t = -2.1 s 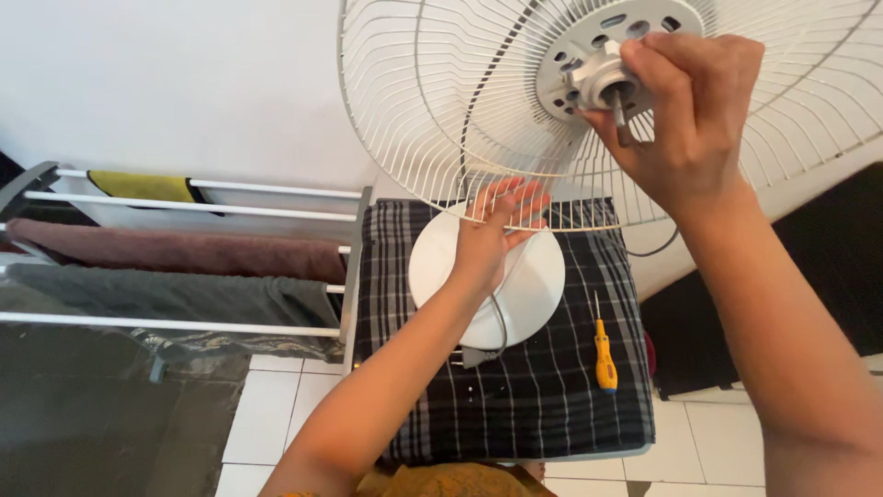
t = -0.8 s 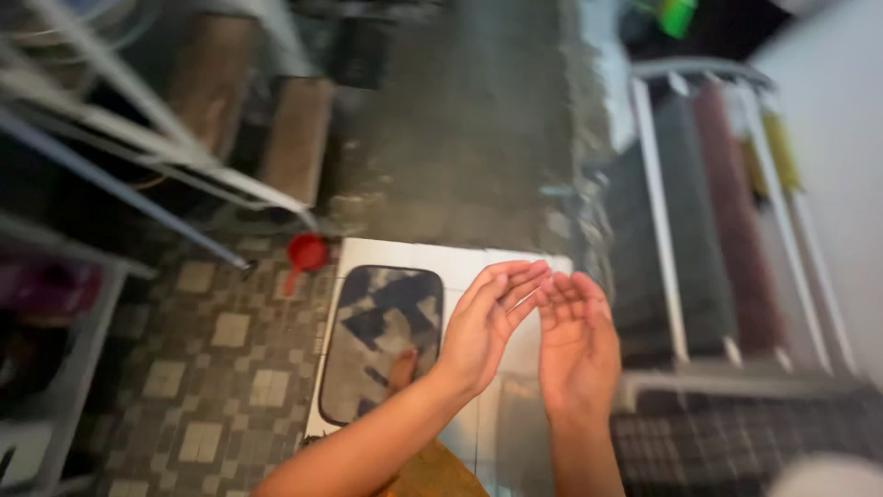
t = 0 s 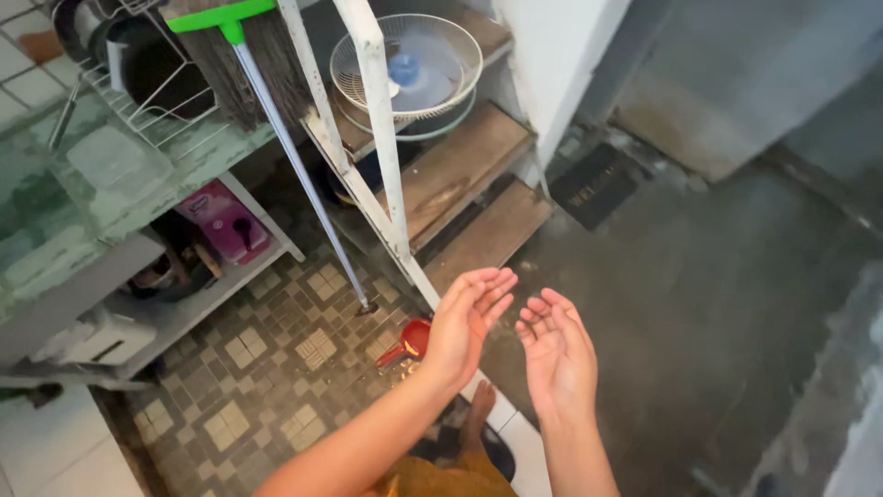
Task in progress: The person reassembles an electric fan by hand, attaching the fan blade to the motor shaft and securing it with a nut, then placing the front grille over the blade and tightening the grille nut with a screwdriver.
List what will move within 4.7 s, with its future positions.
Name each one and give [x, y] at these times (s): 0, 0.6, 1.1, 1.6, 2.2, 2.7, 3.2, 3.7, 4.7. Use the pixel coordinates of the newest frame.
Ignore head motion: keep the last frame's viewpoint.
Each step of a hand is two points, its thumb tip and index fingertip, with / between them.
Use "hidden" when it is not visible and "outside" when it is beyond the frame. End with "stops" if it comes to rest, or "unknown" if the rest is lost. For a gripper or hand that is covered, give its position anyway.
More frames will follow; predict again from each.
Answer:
translucent blue fan blade: [406, 69] [406, 69] [406, 69] [406, 69] [346, 67] outside [385, 102] [492, 378] outside
round white blade cap nut: [390, 88] [390, 88] [390, 88] [333, 98] [385, 86] [430, 24] [398, 28] [420, 325] hidden
left hand: [478, 285]/[494, 274] [439, 119]/[444, 111] [391, 89]/[393, 90] [354, 100]/[350, 100] [364, 79]/[334, 67] [357, 18]/outside [364, 122]/[357, 117] [506, 422]/[470, 395] unknown
right hand: [559, 308]/[549, 292] [501, 105]/[490, 104] [386, 71]/[375, 60] [338, 102]/[327, 94] [387, 77]/[382, 86] [434, 3]/[418, 19] outside/[367, 26] [378, 302]/[398, 348] unknown

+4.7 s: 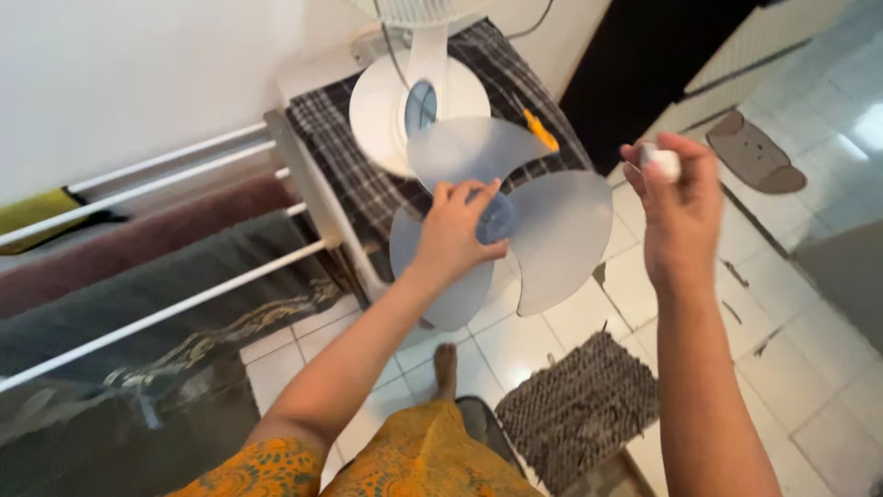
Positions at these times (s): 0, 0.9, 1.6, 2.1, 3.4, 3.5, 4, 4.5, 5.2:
translucent blue fan blade: [493, 218] [514, 141] [541, 127] [541, 127] [524, 132] [534, 114] outside outside outside
round white blade cap nut: [661, 164] [504, 116] outside hidden hidden hidden outside [570, 13] outside
left hand: [503, 249]/[497, 185] [532, 166]/[500, 118] outside outside [517, 138]/[514, 127] [515, 106]/[512, 92] outside [382, 12]/outside [377, 11]/outside
right hand: [650, 174]/[660, 153] [501, 127]/[496, 103] outside outside [519, 169]/[515, 118] [537, 165]/[531, 110] outside [502, 9]/outside outside

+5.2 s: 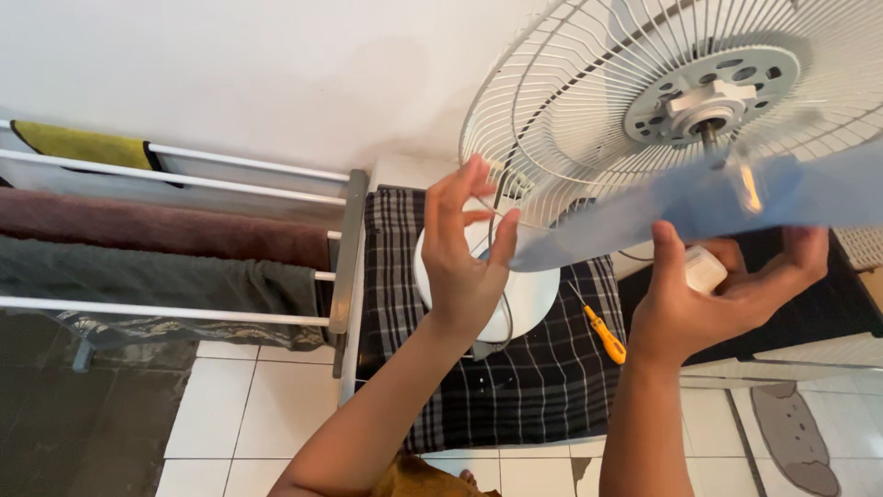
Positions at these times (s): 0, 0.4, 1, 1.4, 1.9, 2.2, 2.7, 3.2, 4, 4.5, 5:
translucent blue fan blade: [727, 197] [730, 157] [742, 152] [742, 152] [742, 152] [742, 152] [750, 144] [752, 133] [794, 163] [778, 150] [755, 142]
round white blade cap nut: [704, 269] [707, 233] [730, 264] [719, 223] [738, 189] [737, 184] [737, 179] [734, 180] [728, 183] [734, 180] [727, 172]
left hand: [517, 215]/[480, 163] [478, 185]/[461, 139] [493, 232]/[468, 196] [669, 216]/[693, 194] [690, 215]/[703, 174] [687, 192]/[731, 147] [667, 183]/[751, 151] [738, 223]/[826, 175] [778, 228]/[828, 186] [785, 202]/[812, 151] [743, 206]/[760, 154]
right hand: [648, 226]/[792, 218] [638, 185]/[799, 163] [776, 251]/[882, 227] [707, 226]/[814, 223] [692, 201]/[747, 200] [693, 199]/[735, 194] [682, 203]/[719, 201] [691, 196]/[758, 215] [695, 204]/[745, 211] [696, 187]/[773, 182] [688, 187]/[737, 178]

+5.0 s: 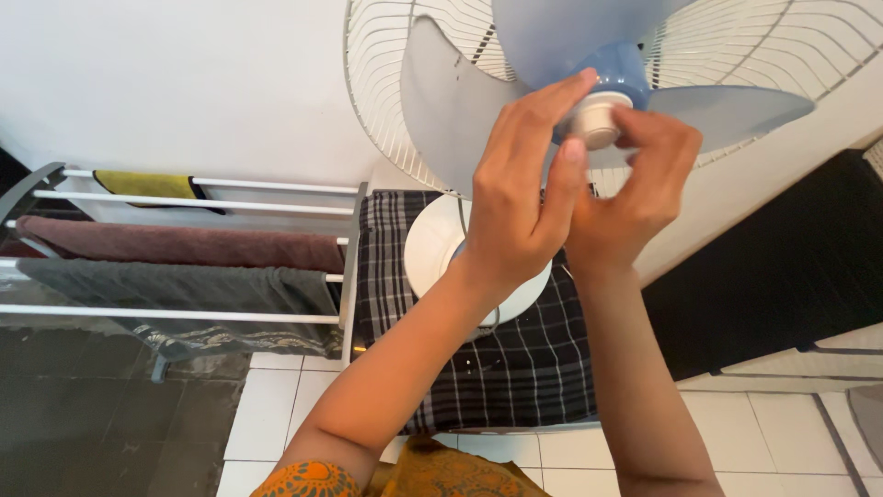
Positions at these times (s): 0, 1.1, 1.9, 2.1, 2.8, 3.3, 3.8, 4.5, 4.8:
translucent blue fan blade: [600, 86] [600, 98] [628, 93] [623, 94] [615, 104] [615, 110] [622, 108] hidden hidden
round white blade cap nut: [599, 120] [597, 127] [615, 128] [613, 129] [617, 135] [616, 137] [622, 137] hidden hidden
left hand: [572, 141]/[577, 93] [485, 156]/[449, 127] [646, 43]/[644, 15] [615, 47]/[601, 35] [556, 83]/[533, 98] [620, 47]/[601, 45] [507, 166]/[498, 138] [270, 492]/[276, 460] outside
right hand: [572, 140]/[610, 124] [539, 141]/[633, 128] [587, 142]/[623, 123] [583, 138]/[629, 118] [588, 131]/[634, 124] [584, 129]/[628, 129] [596, 194]/[621, 176] [355, 408]/[337, 401] outside

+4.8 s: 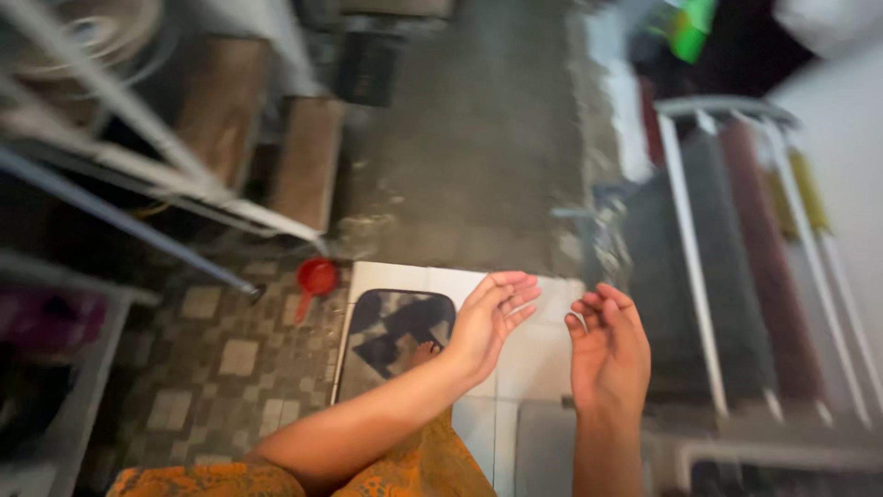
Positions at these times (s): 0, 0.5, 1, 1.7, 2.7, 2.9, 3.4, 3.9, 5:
front wire grille with blue rim: [80, 34] [80, 34] [80, 34] [80, 34] outside [11, 81] [128, 150] [201, 269] outside
left hand: [504, 285]/[520, 278] [294, 200]/[301, 189] [173, 110]/[176, 102] [36, 91]/[41, 109] [49, 136]/[41, 150] [80, 150]/[68, 161] [212, 207]/[202, 218] [320, 285]/[323, 296] outside
right hand: [614, 305]/[605, 290] [355, 155]/[345, 150] [217, 53]/[209, 54] outside/[114, 7] [69, 20]/[66, 16] [98, 27]/[91, 21] [97, 50]/[123, 67] [137, 178]/[152, 185] outside

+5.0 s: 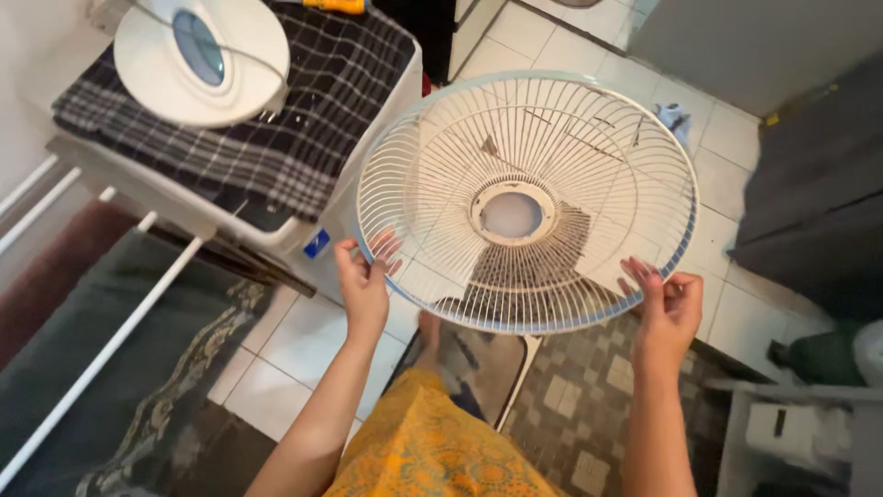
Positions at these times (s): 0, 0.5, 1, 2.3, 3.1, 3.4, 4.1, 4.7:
front wire grille with blue rim: [516, 211] [492, 50] outside outside outside outside outside outside
left hand: [383, 256]/[368, 240] [349, 113]/[322, 87] [284, 93]/[237, 87] [362, 137]/[357, 120] [298, 142]/[313, 124] [292, 135]/[284, 116] [111, 64]/[125, 31] outside
right hand: [655, 277]/[665, 283] [607, 97]/[627, 69] outside outside outside outside outside outside

